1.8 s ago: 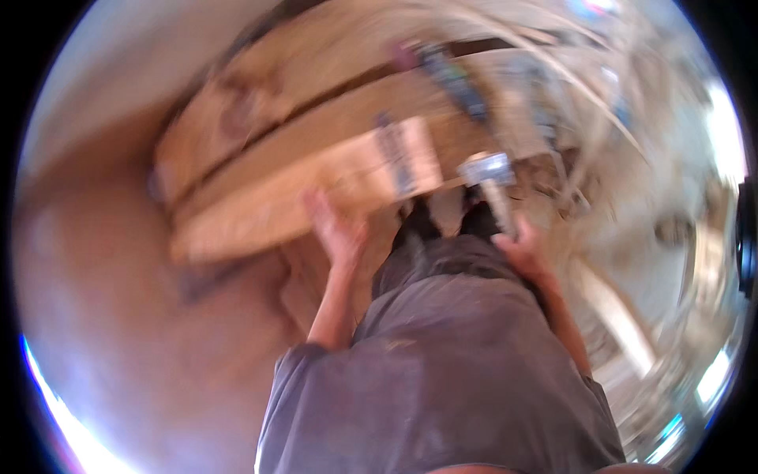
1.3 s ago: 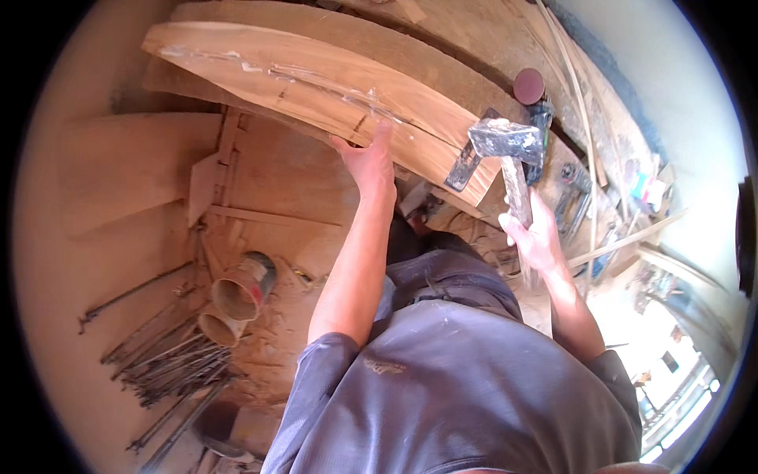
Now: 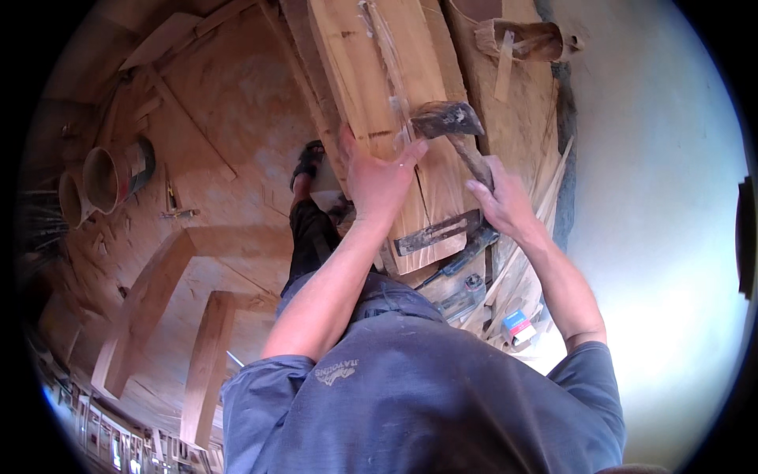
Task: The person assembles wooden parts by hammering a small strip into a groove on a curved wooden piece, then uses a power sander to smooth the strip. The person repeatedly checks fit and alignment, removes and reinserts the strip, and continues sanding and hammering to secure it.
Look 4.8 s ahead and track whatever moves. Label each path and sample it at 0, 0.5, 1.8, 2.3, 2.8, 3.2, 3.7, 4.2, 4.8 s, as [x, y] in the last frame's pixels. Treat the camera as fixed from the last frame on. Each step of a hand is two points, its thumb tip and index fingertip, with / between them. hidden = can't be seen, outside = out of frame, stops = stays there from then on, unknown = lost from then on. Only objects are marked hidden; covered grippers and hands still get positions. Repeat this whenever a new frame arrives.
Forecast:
hammer with wooden handle: [467, 148] [450, 130] [451, 129] [455, 142] [454, 123] [446, 146] [467, 185] [473, 183] [477, 183]
left hand: [417, 148]/[347, 125] [416, 141]/[340, 124] [415, 142]/[338, 124] [417, 160]/[337, 131] [417, 160]/[337, 129] [411, 159]/[334, 128] [407, 124]/[365, 102] [405, 123]/[355, 100] [405, 126]/[340, 98]
right hand: [472, 184]/[481, 164] [468, 163]/[478, 143] [467, 158]/[478, 143] [467, 167]/[474, 149] [474, 156]/[477, 138] [467, 176]/[471, 158] [477, 209]/[485, 195] [484, 208]/[492, 195] [483, 213]/[493, 201]

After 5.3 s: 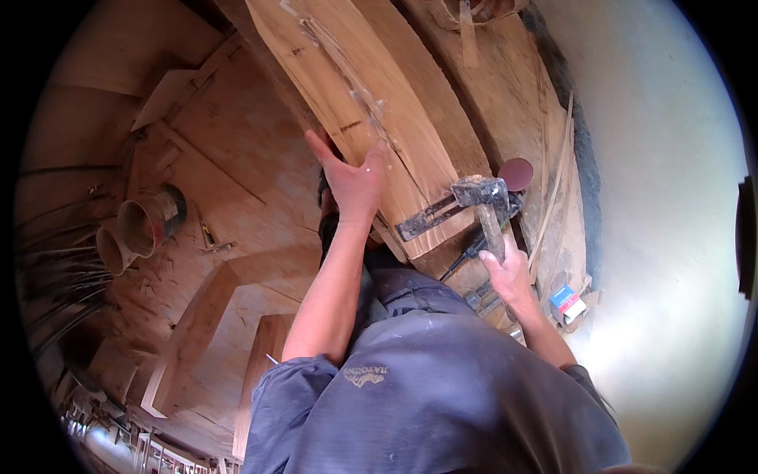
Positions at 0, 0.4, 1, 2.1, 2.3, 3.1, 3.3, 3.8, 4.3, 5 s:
hammer with wooden handle: [489, 220] [444, 117] [421, 120] [492, 120] [513, 113] [475, 94] stops
slotted metal plane blade: [431, 216] [431, 216] [431, 216] [431, 216] [431, 216] [435, 221] [427, 220] [461, 223] stops
left hand: [391, 144]/[315, 128] [391, 132]/[314, 120] [393, 135]/[318, 124] [388, 145]/[325, 132] [379, 139]/[317, 126] [312, 176]/[300, 146] [326, 206]/[316, 175] [322, 236]/[310, 206] [318, 254]/[310, 223] [327, 245]/[320, 215]
right hand: [483, 253]/[494, 243] [446, 152]/[457, 133] [432, 146]/[444, 127] [477, 142]/[482, 142] [507, 100]/[507, 106] [454, 222]/[447, 198] [448, 223]/[444, 203] [438, 239]/[445, 239] [452, 264]/[450, 255] [399, 233]/[404, 231]

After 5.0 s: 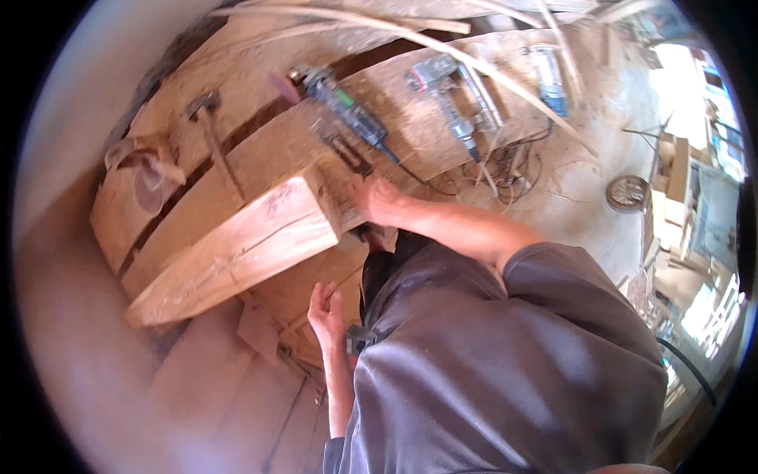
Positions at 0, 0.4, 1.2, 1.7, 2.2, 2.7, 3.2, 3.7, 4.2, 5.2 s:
long flat pale wooden strip: hidden hidden hidden [598, 186] [512, 209] [297, 270] [297, 274] [304, 277] [320, 277] [436, 89]
small thin wooden sliver: hidden [369, 189] [339, 162] stops
left hand: [334, 290]/[319, 280] [274, 255]/[287, 236] [306, 268]/[309, 258] [394, 229]/[383, 210] [502, 230]/[507, 232] [279, 267]/[278, 258] [259, 279]/[256, 269] [259, 278]/[255, 273] [239, 290]/[247, 282] [299, 279]/[302, 274]
right hand: [360, 201]/[361, 194] [373, 197]/[375, 194] [481, 142]/[492, 133] [633, 156]/[632, 147] [629, 144]/[646, 119] [428, 229]/[425, 228] [417, 227]/[411, 227] [411, 241]/[393, 224] [412, 239]/[411, 240] [467, 113]/[466, 110]

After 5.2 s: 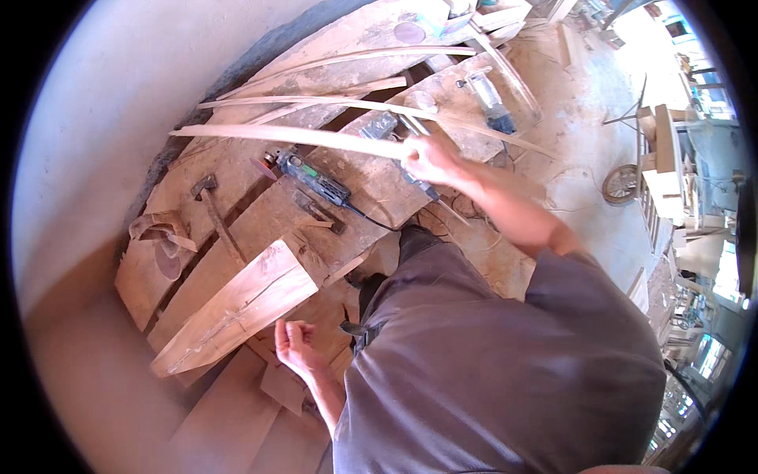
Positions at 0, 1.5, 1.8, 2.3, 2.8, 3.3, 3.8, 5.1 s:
long flat pale wooden strip: [373, 147] [373, 78] [363, 89] [357, 59] [333, 68] stops
long thin wooden strip: [385, 107] [344, 73] [335, 53] [335, 53] [335, 53] [335, 53] [335, 53] hidden
long wooden strip with dark grain: [314, 102] [314, 102] [314, 102] [314, 102] [327, 82] [333, 88] [338, 125] [291, 323]
left hand: [290, 322]/[293, 319] [320, 297]/[316, 294] [330, 295]/[324, 295] [344, 312]/[343, 311] [343, 306]/[337, 306] [344, 299]/[336, 298] [345, 288]/[335, 287] [249, 348]/[252, 330]
right hand: [409, 159]/[409, 157] [412, 70]/[412, 73] [383, 96]/[375, 92] [365, 65]/[354, 58] [368, 80]/[361, 80] [375, 81]/[381, 85] [412, 118]/[421, 114] [467, 162]/[458, 154]

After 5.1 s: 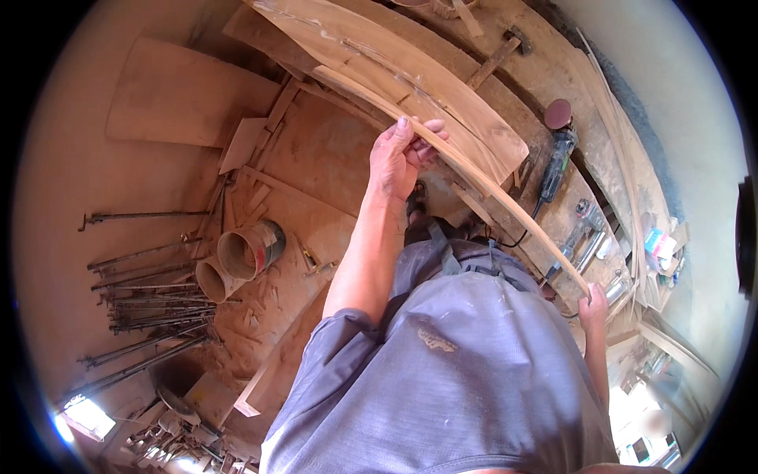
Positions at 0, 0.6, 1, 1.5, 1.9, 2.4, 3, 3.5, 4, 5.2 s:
long wooden strip with dark grain: [497, 193] [510, 202] [535, 244] [541, 244] [545, 243] [571, 246] [515, 211] [492, 220] [495, 214] [613, 177]
left hand: [403, 118]/[427, 121] [484, 143]/[486, 156] [497, 182]/[502, 201] [508, 178]/[506, 173] [490, 166]/[492, 164] [417, 126]/[424, 124] [369, 103]/[397, 102] [348, 111]/[377, 119] [408, 114]/[434, 131] [415, 120]/[432, 117]
right hand: [584, 299]/[587, 290] [553, 297]/[550, 297] [563, 316]/[564, 317] [575, 322]/[568, 332] [578, 307]/[573, 314] [581, 263]/[581, 262] [573, 274]/[576, 275] [559, 289]/[565, 293] [505, 228]/[513, 239] [512, 190]/[508, 200]

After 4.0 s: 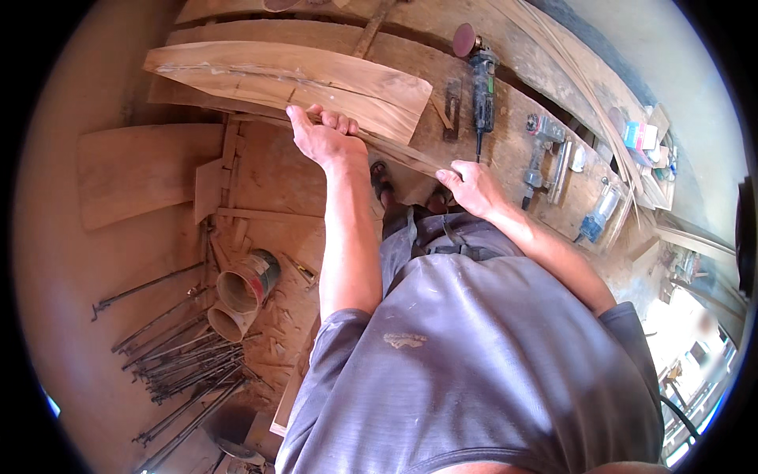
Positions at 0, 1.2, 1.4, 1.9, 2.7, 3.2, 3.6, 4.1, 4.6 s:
long wooden strip with dark grain: [420, 164] [545, 76] stops
short flat wooden strip: hidden [375, 120] [387, 115] [376, 105] [378, 105] [384, 128] [385, 128] [340, 77] [354, 60]
left hand: [284, 109]/[315, 112] [305, 110]/[319, 100] [353, 104]/[363, 102] [350, 104]/[340, 100] [334, 91]/[339, 96] [393, 125]/[399, 131] [390, 138]/[397, 133] [327, 102]/[332, 103] [327, 86]/[330, 86]
right hand: [438, 174]/[456, 182] [424, 132]/[428, 144] [436, 141]/[432, 135] [443, 134]/[424, 111] [445, 142]/[425, 110] [450, 173]/[433, 140] [410, 189]/[412, 163] [443, 160]/[443, 150] [439, 137]/[444, 131]

